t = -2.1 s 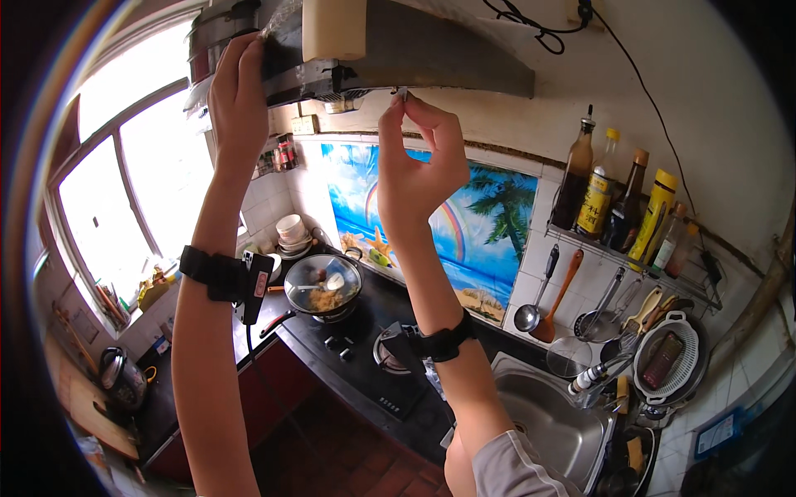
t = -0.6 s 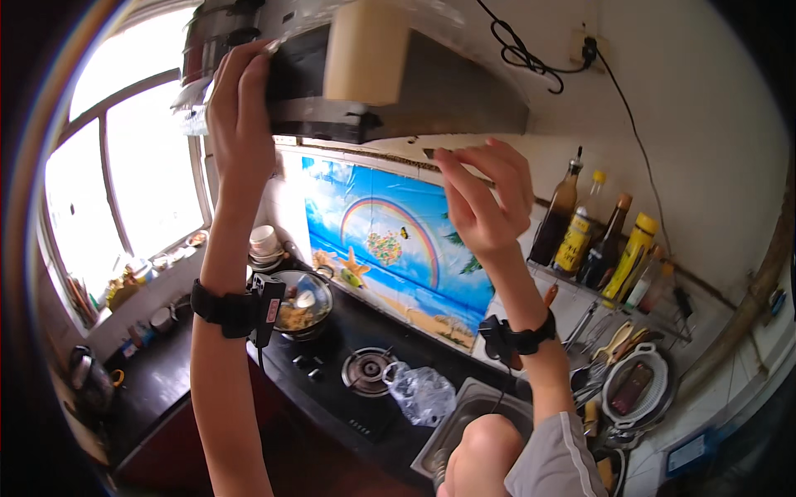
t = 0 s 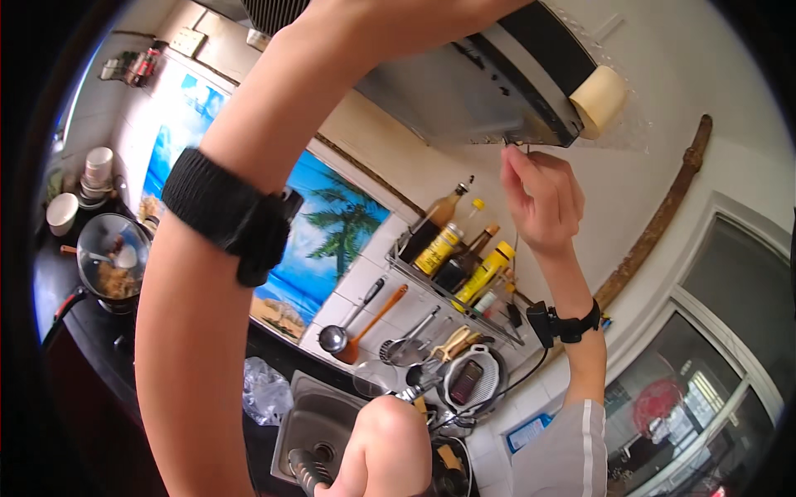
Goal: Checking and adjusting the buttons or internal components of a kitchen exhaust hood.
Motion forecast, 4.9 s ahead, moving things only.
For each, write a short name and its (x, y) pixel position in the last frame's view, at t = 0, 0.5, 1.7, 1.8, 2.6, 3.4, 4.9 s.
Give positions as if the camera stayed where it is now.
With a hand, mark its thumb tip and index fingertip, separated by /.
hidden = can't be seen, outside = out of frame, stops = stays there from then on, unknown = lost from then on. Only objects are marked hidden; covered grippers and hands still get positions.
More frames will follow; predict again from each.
right hand: (508, 153)/(515, 153) (514, 153)/(521, 163) (490, 150)/(501, 164) (489, 149)/(500, 163) (487, 148)/(498, 162) (502, 156)/(512, 159) (498, 145)/(507, 161)

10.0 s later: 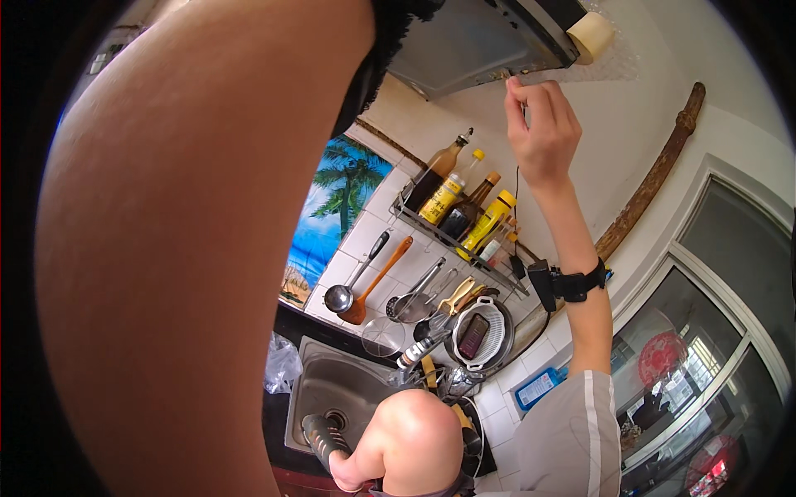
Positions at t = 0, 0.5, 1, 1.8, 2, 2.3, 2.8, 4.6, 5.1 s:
right hand: (506, 86)/(522, 104) (507, 91)/(513, 99) (518, 87)/(526, 82) (507, 85)/(519, 103) (506, 85)/(519, 105) (512, 88)/(521, 102) (509, 93)/(512, 96) (506, 86)/(515, 97) (510, 90)/(521, 95)

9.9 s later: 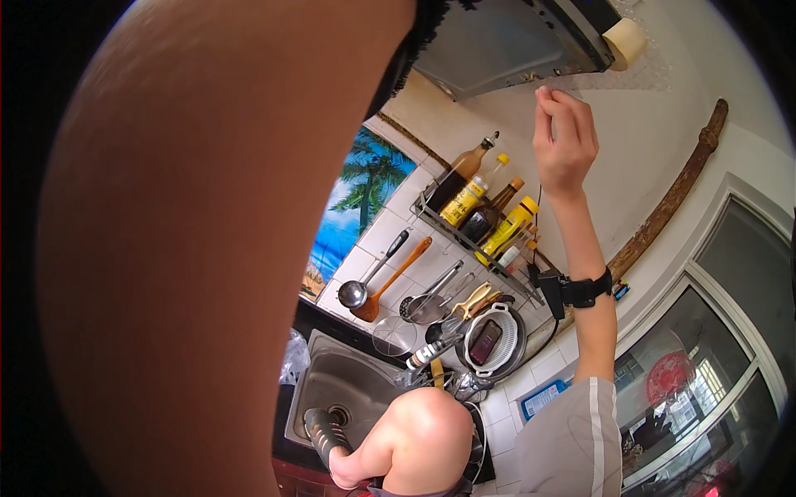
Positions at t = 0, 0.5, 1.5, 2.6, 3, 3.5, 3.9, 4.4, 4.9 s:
left hand: outside outside outside (423, 74)/(413, 56) (487, 76)/(474, 52) (489, 71)/(468, 57) (483, 68)/(464, 61) (469, 78)/(460, 68) (423, 126)/(403, 119)
right hand: (539, 94)/(543, 101) (544, 93)/(549, 87) (533, 94)/(535, 96) (313, 178)/(320, 182) (316, 206)/(320, 209) (320, 227)/(323, 233) (319, 232)/(322, 239) (323, 236)/(326, 244) (322, 239)/(325, 246)

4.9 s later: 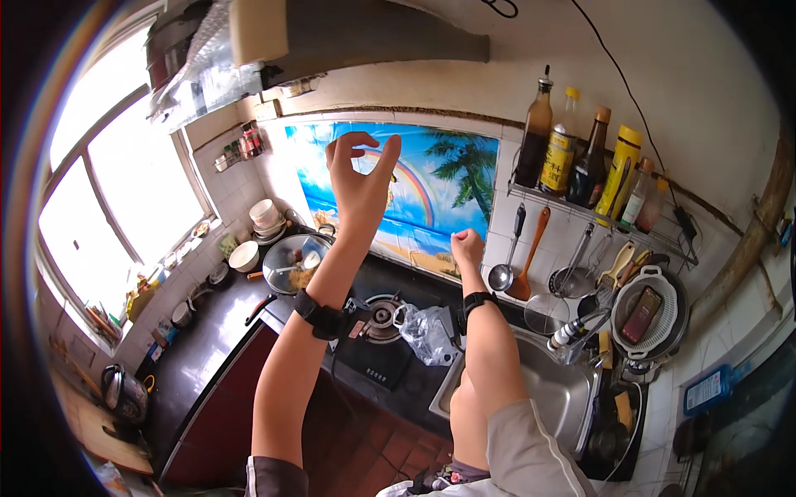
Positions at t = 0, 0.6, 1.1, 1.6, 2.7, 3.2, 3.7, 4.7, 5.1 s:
left hand: (394, 144)/(378, 147) (396, 287)/(395, 282) (412, 320)/(413, 313) (412, 340)/(417, 329) (416, 335)/(420, 334) (415, 335)/(417, 332) (413, 331)/(414, 329) (411, 337)/(416, 334) (412, 334)/(412, 327)
right hand: (452, 232)/(457, 238) (465, 228)/(467, 233) (511, 233)/(513, 233) (528, 247)/(527, 245) (617, 329)/(618, 325) (650, 328)/(653, 328) stops

